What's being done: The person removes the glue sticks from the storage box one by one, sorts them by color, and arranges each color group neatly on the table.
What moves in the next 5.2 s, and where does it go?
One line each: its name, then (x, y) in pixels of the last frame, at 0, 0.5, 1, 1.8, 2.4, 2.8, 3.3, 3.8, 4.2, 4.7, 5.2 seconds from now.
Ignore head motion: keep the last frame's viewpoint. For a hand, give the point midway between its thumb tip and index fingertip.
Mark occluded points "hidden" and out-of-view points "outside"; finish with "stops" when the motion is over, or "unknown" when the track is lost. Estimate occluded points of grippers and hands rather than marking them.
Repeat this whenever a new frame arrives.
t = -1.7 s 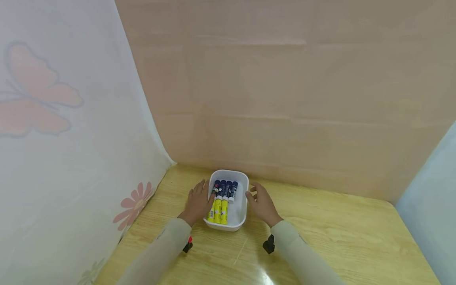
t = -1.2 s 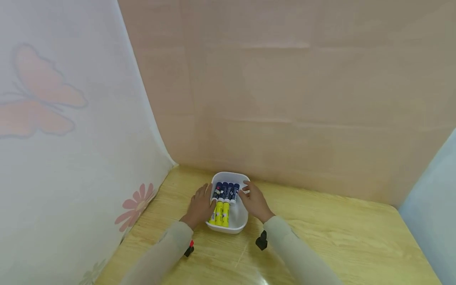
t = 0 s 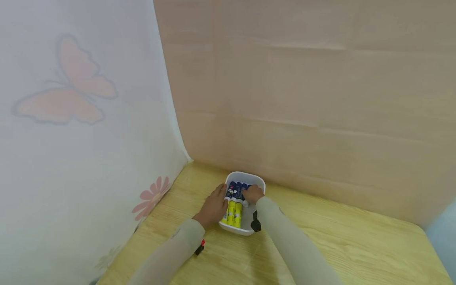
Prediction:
dark blue glue stick: (249, 190) (248, 190) (248, 190) (247, 185) (254, 178) (270, 179) (282, 186) (289, 200) (288, 204) stops
right hand: (250, 195) (251, 197) (251, 196) (254, 188) (259, 179) (275, 177) (289, 184) (296, 198) (295, 203) stops

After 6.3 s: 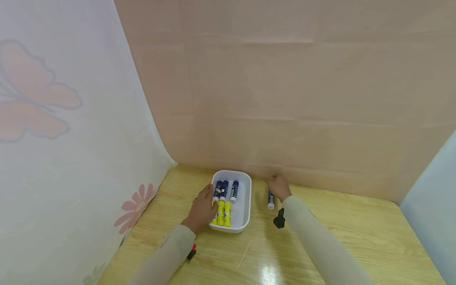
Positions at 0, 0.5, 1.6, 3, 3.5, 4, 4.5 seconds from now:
right hand: (273, 176) (262, 175) (242, 184) (238, 194) stops

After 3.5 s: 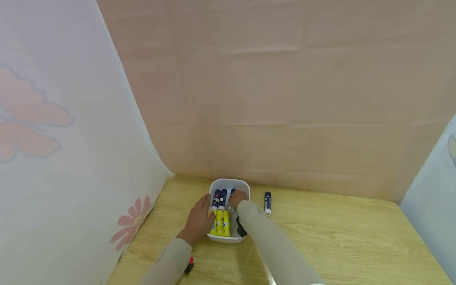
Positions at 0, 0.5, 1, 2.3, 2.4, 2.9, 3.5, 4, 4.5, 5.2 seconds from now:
dark blue glue stick: (232, 198) (230, 198) (228, 198) (267, 181) (269, 184) (273, 195) (274, 200) stops
right hand: (235, 205) (234, 205) (233, 204) (273, 183) (274, 186) (278, 196) (279, 204) stops

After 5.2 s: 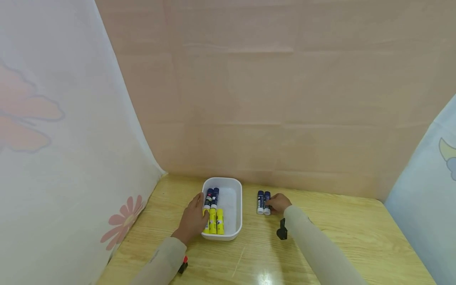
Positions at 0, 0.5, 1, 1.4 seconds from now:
right hand: (271, 206) (275, 201) (273, 182) (250, 183)

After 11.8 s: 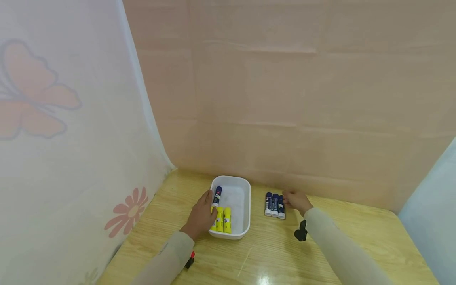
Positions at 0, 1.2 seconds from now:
right hand: (288, 195) (234, 197)

